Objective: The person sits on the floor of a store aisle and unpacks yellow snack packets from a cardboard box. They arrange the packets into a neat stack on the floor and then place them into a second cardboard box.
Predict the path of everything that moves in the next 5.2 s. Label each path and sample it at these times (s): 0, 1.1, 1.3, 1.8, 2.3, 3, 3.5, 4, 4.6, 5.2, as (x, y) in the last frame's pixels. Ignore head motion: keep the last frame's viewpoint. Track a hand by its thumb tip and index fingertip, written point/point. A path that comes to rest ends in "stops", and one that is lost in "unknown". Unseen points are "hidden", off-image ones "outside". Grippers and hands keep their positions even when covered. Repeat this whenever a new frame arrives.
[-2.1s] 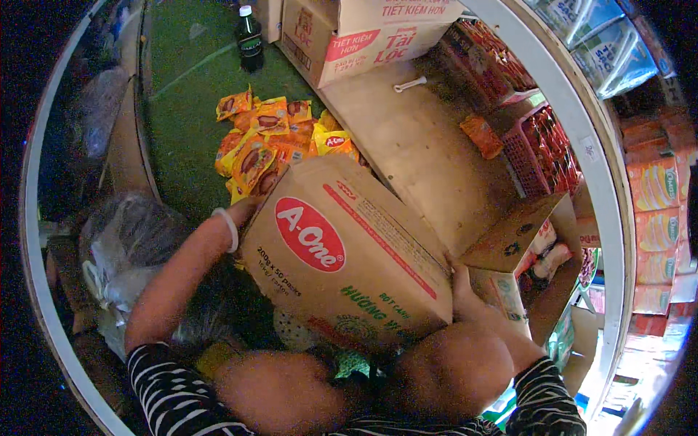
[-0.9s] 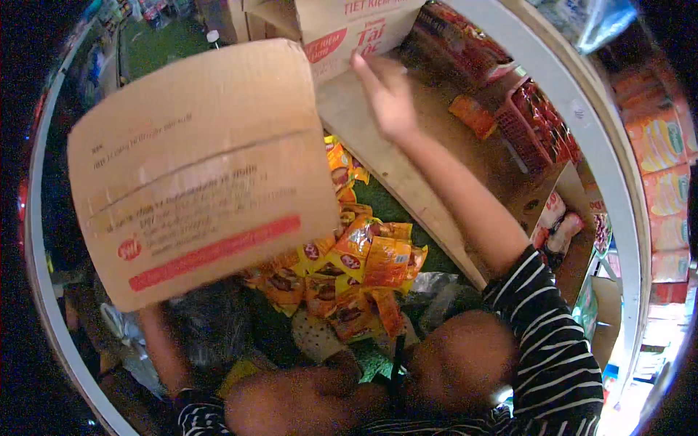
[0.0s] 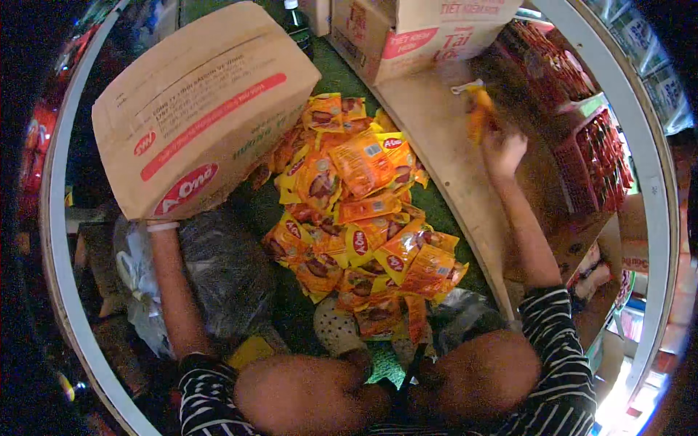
A-One cardboard box: (205, 114) (579, 202) (581, 241) (542, 232) (531, 221) (585, 226) stops
bunch of yellow A-One packets: hidden hidden hidden hidden hidden (363, 157) (433, 179) (474, 163) (461, 171) (508, 166)
left hand: (163, 179)/(167, 178) (472, 221)/(482, 222) (474, 246)/(483, 247) (463, 162)/(465, 128) (478, 180)/(465, 158) (348, 166)/(364, 130) (395, 177)/(409, 133) (452, 245)/(465, 183) (496, 241)/(514, 172) (363, 224)/(372, 199)
right hand: (492, 127)/(495, 114) (569, 228)/(568, 217) (537, 250)/(553, 236) (531, 274)/(552, 239) (528, 282)/(537, 258) (508, 230)/(510, 215) (486, 153)/(455, 151) (512, 140)/(452, 119) (529, 139)/(477, 127) (526, 161)/(503, 142)

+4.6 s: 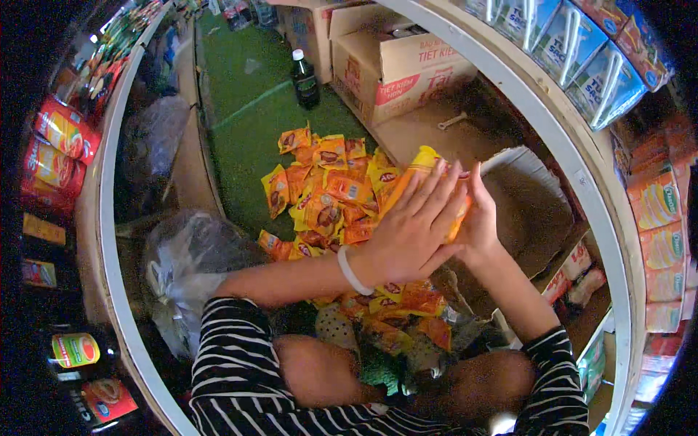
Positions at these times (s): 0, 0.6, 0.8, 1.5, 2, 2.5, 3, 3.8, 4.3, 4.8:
bunch of yellow A-One packets: (428, 194) (472, 187) (468, 189) (427, 243) (460, 217) (449, 211) (452, 212) (453, 210) (495, 203) (519, 203)
left hand: (461, 246)/(469, 191) (363, 246)/(370, 225) (348, 209)/(350, 204) (447, 226)/(469, 190) (467, 242)/(457, 164) (373, 189)/(377, 149) (380, 185)/(376, 170) (453, 167)/(451, 142) (479, 247)/(503, 195) (451, 215)/(466, 172)
right hand: (481, 163)/(439, 159) (486, 181)/(468, 168) (488, 179)/(467, 170) (454, 233)/(418, 212) (475, 193)/(447, 186) (463, 205)/(444, 193) (461, 210)/(443, 198) (469, 205)/(451, 187) (492, 217)/(501, 185) (510, 195)/(503, 192)

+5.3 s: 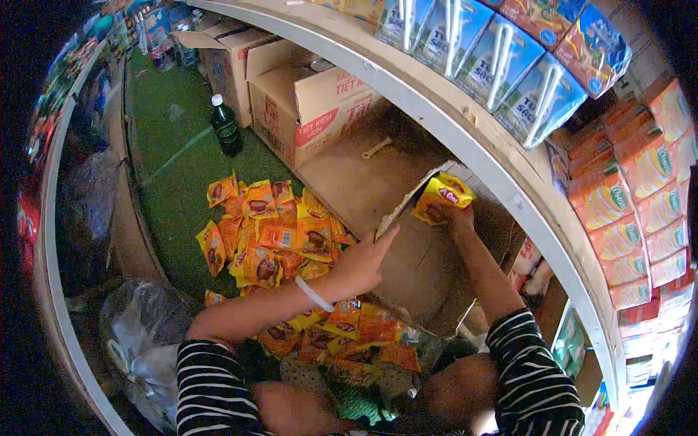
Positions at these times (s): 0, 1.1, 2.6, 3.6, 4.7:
A-One cardboard box: (442, 253) (441, 253) (424, 268) stops
bunch of yellow A-One packets: (442, 198) (434, 194) (427, 206) stops
bunch of yellow A-One packets: hidden hidden (299, 235) (324, 248) (357, 211)
left hand: (378, 266)/(397, 224) (381, 263)/(404, 217) (290, 256)/(291, 223) (290, 247)/(292, 223) (195, 197)/(215, 178)
right hand: (441, 202)/(447, 190) (437, 185)/(438, 182) (314, 233)/(300, 231) (325, 266)/(318, 245) (356, 238)/(364, 191)

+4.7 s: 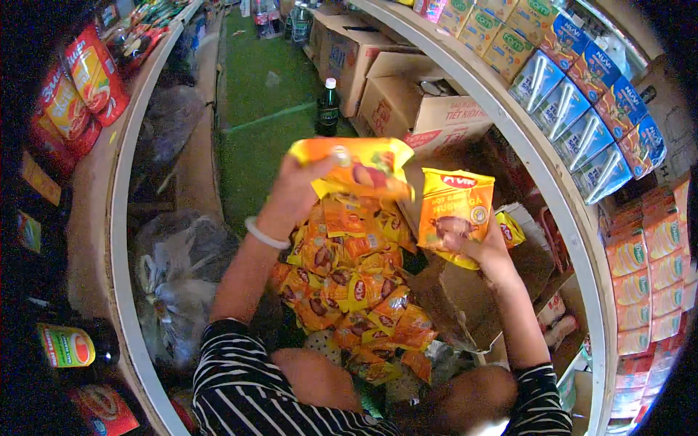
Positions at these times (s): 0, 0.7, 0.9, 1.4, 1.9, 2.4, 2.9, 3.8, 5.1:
bunch of yellow A-One packets: (454, 216) (419, 248) (408, 231) (392, 264) (414, 269) (504, 245) (481, 247) (488, 244) (491, 245)
yellow A-One packet: (354, 168) (386, 220) (303, 186) hidden hidden hidden hidden hidden hidden
yellow A-One packet: hidden hidden hidden hidden hidden hidden hidden (339, 218) (363, 243)
left hand: (324, 155)/(346, 148) (379, 198)/(376, 193) (368, 191)/(365, 187) (410, 223)/(397, 219) (435, 213)/(415, 215) (359, 163)/(369, 178) (307, 204)/(301, 194) (317, 203)/(328, 210) (340, 239)/(338, 207)
right hand: (450, 235)/(460, 203) (448, 223)/(416, 225) (446, 215)/(413, 215) (410, 258)/(394, 240) (406, 276)/(414, 233) (518, 239)/(513, 235) (491, 240)/(488, 234) (477, 250)/(507, 244) (502, 250)/(502, 243)

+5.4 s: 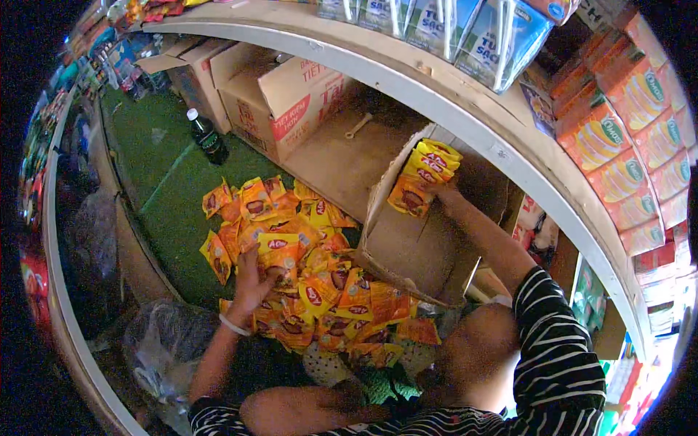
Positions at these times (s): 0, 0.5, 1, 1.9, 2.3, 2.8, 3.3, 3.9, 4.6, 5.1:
A-One cardboard box: (431, 220) (431, 220) (431, 220) (431, 220) (431, 220) (444, 221) (429, 203) stops
bunch of yellow A-One packets: (433, 163) (426, 166) (415, 179) (418, 178) (418, 179) (426, 178) (399, 165) (401, 163) (405, 168) (405, 168)
bunch of yellow A-One packets: (419, 183) (412, 185) (415, 174) (420, 171) (420, 172) (429, 170) (402, 158) stops
yellow A-One packet: (278, 256) (275, 256) (274, 258) (276, 258) (276, 258) (280, 249) (280, 249) (280, 249) (279, 253) (283, 282)
left hand: (279, 272)/(258, 246) (276, 273)/(254, 249) (274, 274)/(258, 251) (276, 271)/(259, 250) (275, 270)/(257, 247) (396, 216)/(382, 186) (375, 213)/(374, 188) (384, 210)/(383, 186) (291, 266)/(264, 236) (275, 260)/(278, 248)
right hand: (421, 178)/(426, 163) (417, 181)/(426, 161) (437, 156)/(412, 159) (418, 195)/(430, 153) (432, 161)/(413, 165) (423, 172)/(417, 167) (399, 170)/(417, 148) (404, 174)/(399, 144) (305, 339)/(319, 332) (298, 296)/(319, 258)

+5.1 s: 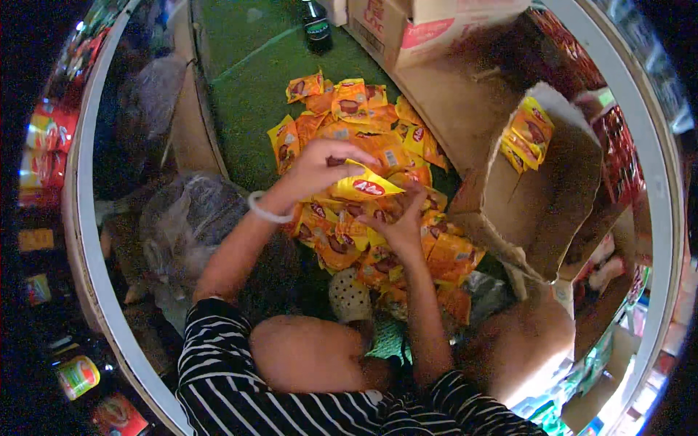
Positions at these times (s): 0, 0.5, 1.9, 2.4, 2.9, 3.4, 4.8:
yellow A-One packet: (365, 193) (369, 174) (428, 204) (358, 232) (373, 218) (375, 223) (397, 198)
left hand: (358, 166)/(366, 154) (361, 193)/(363, 177) (373, 201)/(366, 190) (357, 196)/(353, 184) (372, 214)/(357, 186) (377, 216)/(360, 189) (349, 219)/(369, 188)
right hand: (364, 214)/(402, 182) (354, 212)/(351, 205) (428, 199)/(426, 191) (370, 228)/(370, 212) (400, 199)/(401, 201) (406, 197)/(432, 190) (397, 220)/(396, 195)

